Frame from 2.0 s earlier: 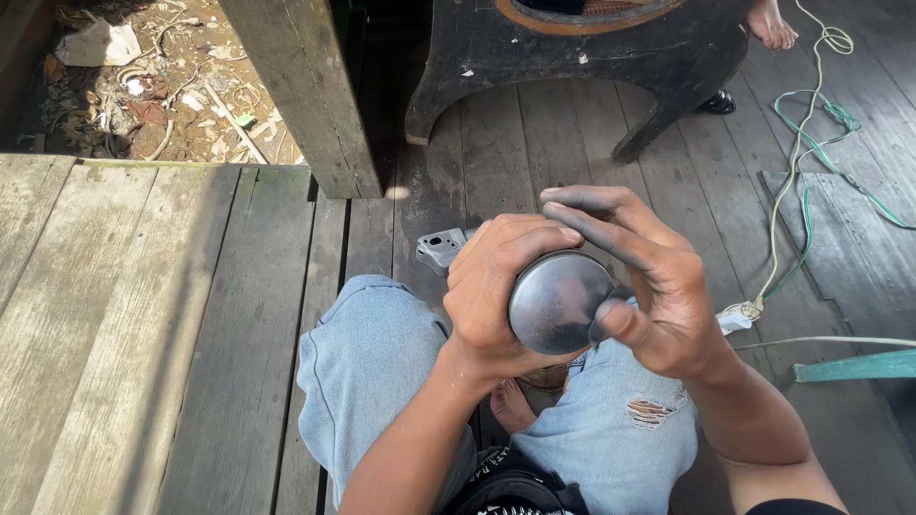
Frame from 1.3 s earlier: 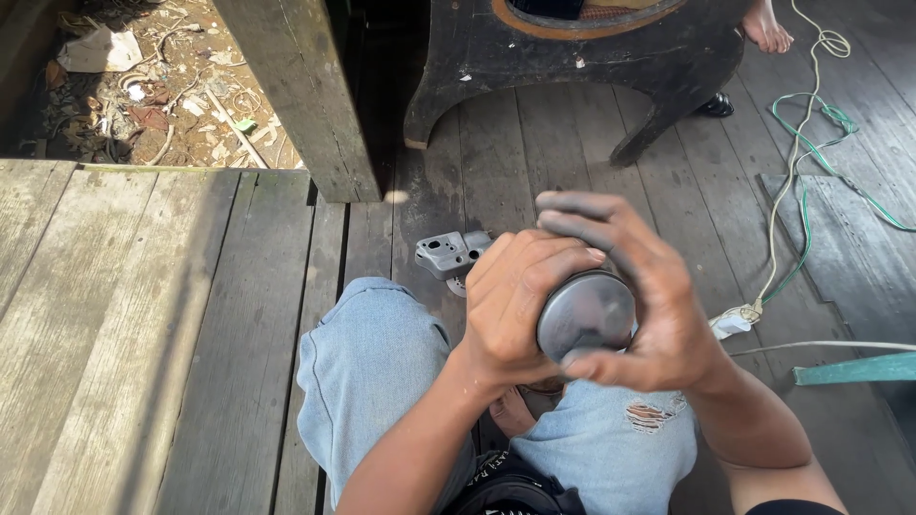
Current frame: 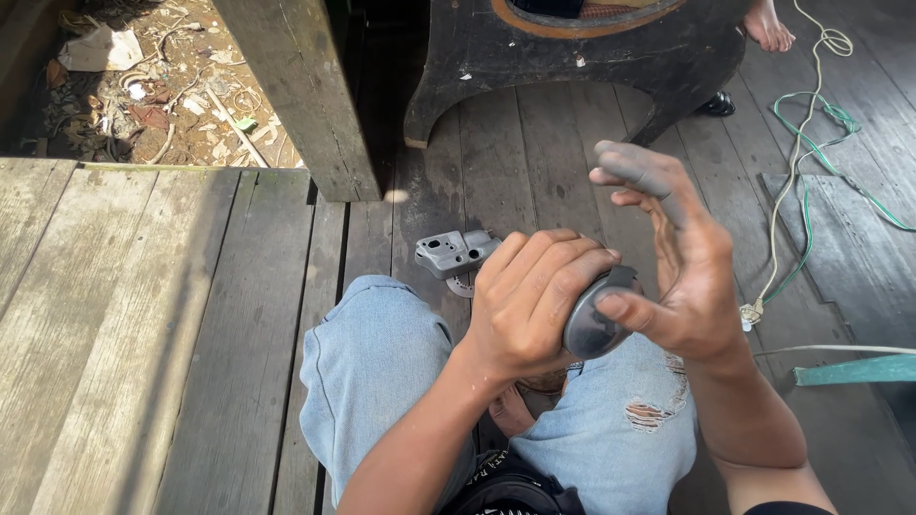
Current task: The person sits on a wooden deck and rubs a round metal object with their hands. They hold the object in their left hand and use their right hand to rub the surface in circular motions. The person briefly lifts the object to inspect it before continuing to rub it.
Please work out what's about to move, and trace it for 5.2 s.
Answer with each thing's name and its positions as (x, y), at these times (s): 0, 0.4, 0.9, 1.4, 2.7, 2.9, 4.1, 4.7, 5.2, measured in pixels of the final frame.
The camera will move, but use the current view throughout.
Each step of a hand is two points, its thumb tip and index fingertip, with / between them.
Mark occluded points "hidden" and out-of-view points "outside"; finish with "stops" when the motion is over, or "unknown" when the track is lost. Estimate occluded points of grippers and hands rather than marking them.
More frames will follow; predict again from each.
round domed metal object: (600, 313) (603, 310) (596, 308) (593, 304) (583, 300) (583, 297) (553, 280) (538, 267) (531, 268)
small dark sandpaper piece: (618, 288) (608, 301) (596, 317) (585, 333) (616, 284) (579, 342) (555, 311) (555, 300) (555, 291)
left hand: (631, 290)/(611, 253) (618, 291)/(612, 256) (615, 287)/(606, 251) (626, 297)/(605, 247) (628, 303)/(591, 241) (621, 298)/(589, 238) (597, 285)/(556, 225) (581, 273)/(538, 213) (578, 268)/(529, 207)
right hand: (597, 301)/(609, 162) (556, 357)/(555, 216) (551, 364)/(548, 218) (574, 346)/(560, 197) (595, 311)/(585, 178) (566, 355)/(551, 201) (547, 328)/(562, 124) (528, 328)/(500, 197) (545, 312)/(521, 172)

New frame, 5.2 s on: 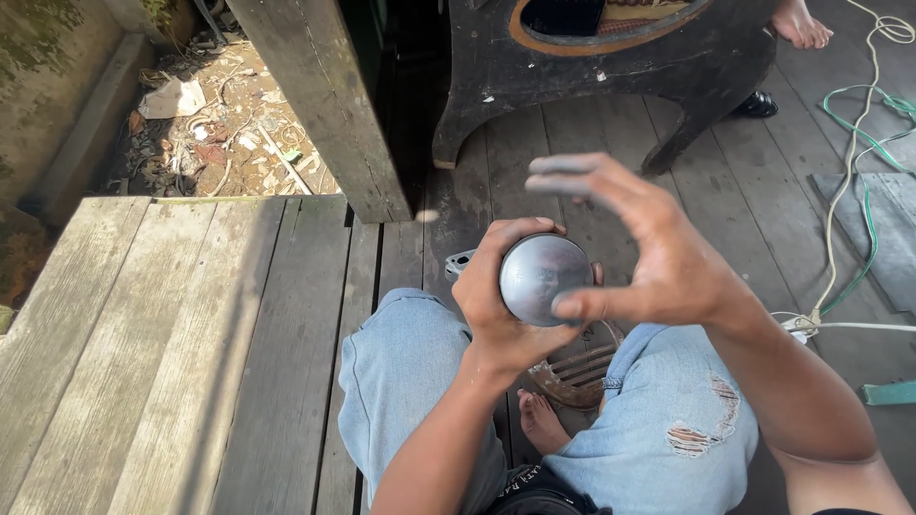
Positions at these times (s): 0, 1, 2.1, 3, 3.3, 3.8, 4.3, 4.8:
round domed metal object: (545, 279) (546, 283) (559, 286) (553, 260) (547, 254) (573, 283) (571, 296) (558, 298)
small dark sandpaper piece: (568, 300) (573, 264) (582, 257) (535, 316) (536, 311) (569, 254) (573, 271) (561, 302)
left hand: (592, 277)/(541, 221) (594, 291)/(540, 225) (618, 292)/(553, 229) (600, 274)/(542, 212) (589, 268)/(531, 205) (597, 275)/(565, 230) (609, 284)/(571, 243) (599, 279)/(554, 243)
right hand: (559, 321)/(532, 189) (561, 284)/(547, 165) (566, 280)/(569, 151) (527, 313)/(529, 196) (526, 302)/(526, 202) (557, 262)/(553, 153) (562, 286)/(557, 160) (544, 325)/(532, 194)

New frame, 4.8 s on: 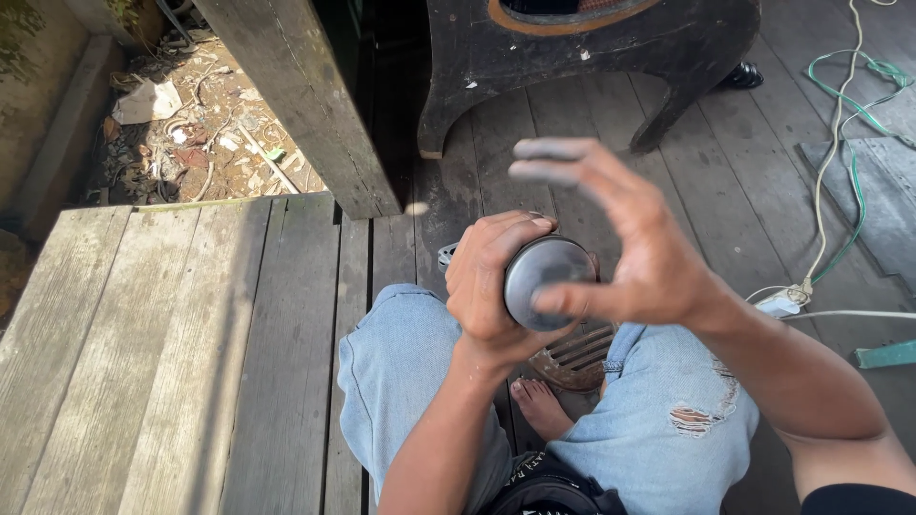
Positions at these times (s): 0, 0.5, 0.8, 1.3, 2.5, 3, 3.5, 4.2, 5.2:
round domed metal object: (550, 283) (549, 284) (543, 284) (541, 282) (528, 276) stops
small dark sandpaper piece: (552, 288) (544, 311) (551, 286) (541, 312) (549, 271) (550, 274) (557, 259) (527, 311) (522, 317)
left hand: (590, 262)/(543, 228) (585, 279)/(538, 226) (587, 261)/(534, 223) (577, 282)/(531, 224) (577, 258)/(518, 218) (574, 259)/(517, 220) (578, 261)/(517, 217) (572, 255)/(516, 218) (578, 274)/(516, 218)
right hand: (536, 312)/(518, 178) (530, 328)/(504, 192) (536, 308)/(508, 181) (526, 330)/(503, 188) (538, 295)/(522, 159) (535, 296)/(530, 151) (545, 277)/(526, 158) (516, 332)/(504, 183) (511, 337)/(502, 190)

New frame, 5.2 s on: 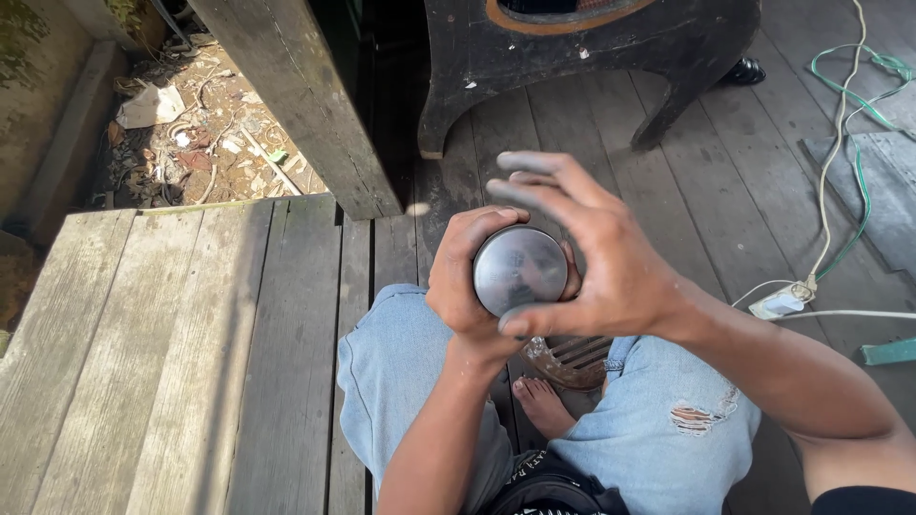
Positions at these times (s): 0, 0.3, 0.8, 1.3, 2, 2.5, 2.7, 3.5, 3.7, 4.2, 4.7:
small dark sandpaper piece: (517, 316) (515, 313) (524, 303) (543, 274) (540, 273) (527, 285) (520, 297) (525, 303) (531, 299) (533, 298) (543, 270)
left hand: (571, 273)/(509, 218) (570, 261)/(511, 216) (564, 273)/(509, 219) (569, 265)/(509, 218) (568, 259)/(508, 215) (564, 249)/(505, 210) (565, 260)/(505, 212) (568, 276)/(514, 215) (573, 274)/(516, 218) (575, 266)/(515, 216) (570, 264)/(510, 217)
right hand: (506, 336)/(495, 190) (507, 332)/(496, 187) (513, 329)/(490, 191) (536, 291)/(513, 161) (529, 295)/(509, 161) (515, 308)/(500, 169) (512, 308)/(499, 170) (515, 328)/(502, 175) (521, 326)/(505, 179) (521, 323)/(506, 173) (532, 291)/(515, 153)

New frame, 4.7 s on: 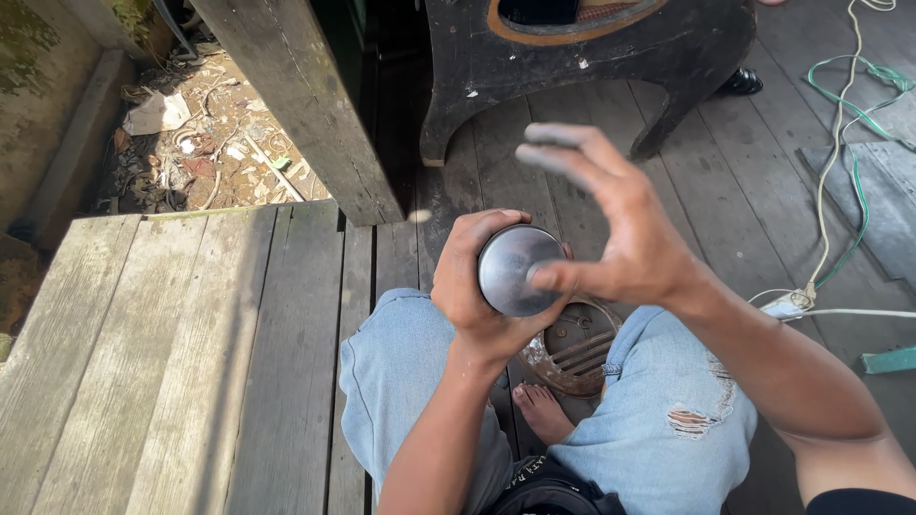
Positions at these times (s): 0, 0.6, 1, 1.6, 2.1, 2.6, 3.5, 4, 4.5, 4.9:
small dark sandpaper piece: (544, 269) (535, 300) (550, 245) (545, 245) (548, 242) (541, 257) (536, 260) (534, 265) (540, 247) (530, 278)
right hand: (533, 289)/(517, 155) (521, 320)/(507, 172) (541, 254)/(530, 133) (535, 263)/(529, 139) (535, 262)/(535, 131) (531, 275)/(514, 153) (527, 279)/(505, 170) (526, 286)/(508, 169) (532, 265)/(512, 160) (520, 303)/(502, 175)

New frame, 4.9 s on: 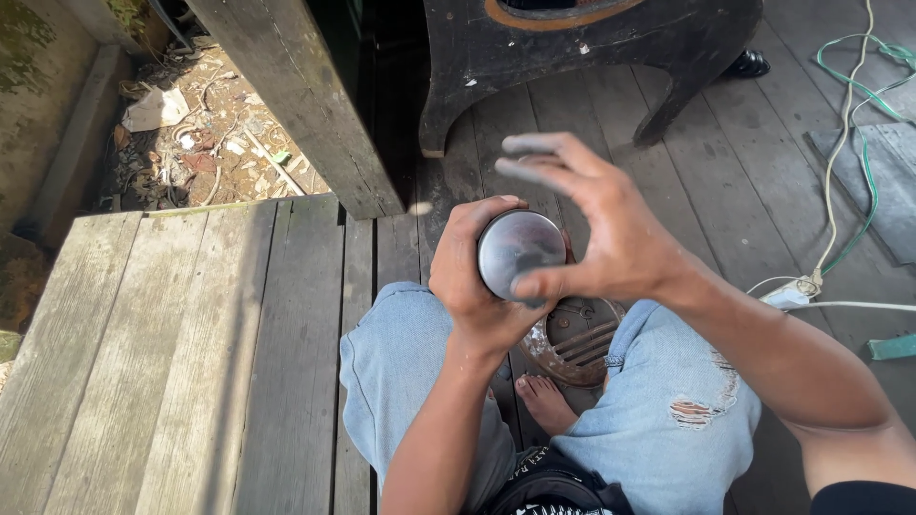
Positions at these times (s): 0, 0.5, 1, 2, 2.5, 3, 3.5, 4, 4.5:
round domed metal object: (521, 255) (518, 256) (515, 258) (521, 268) (517, 263) (518, 261) (549, 263) (555, 258) (537, 257)
small dark sandpaper piece: (530, 275) (524, 290) (530, 292) (556, 245) (550, 267) (546, 264) (548, 245) (551, 260) (542, 267)
left hand: (569, 258)/(511, 203) (563, 261)/(506, 204) (561, 248)/(502, 203) (570, 268)/(512, 212) (565, 266)/(507, 208) (565, 265)/(507, 204) (597, 264)/(541, 210) (587, 253)/(553, 203) (574, 255)/(532, 208)
right hand: (519, 300)/(499, 169) (515, 314)/(494, 182) (522, 318)/(498, 184) (551, 273)/(513, 161) (544, 296)/(509, 181) (538, 290)/(511, 166) (537, 266)/(520, 135) (538, 281)/(520, 135) (532, 285)/(516, 136)

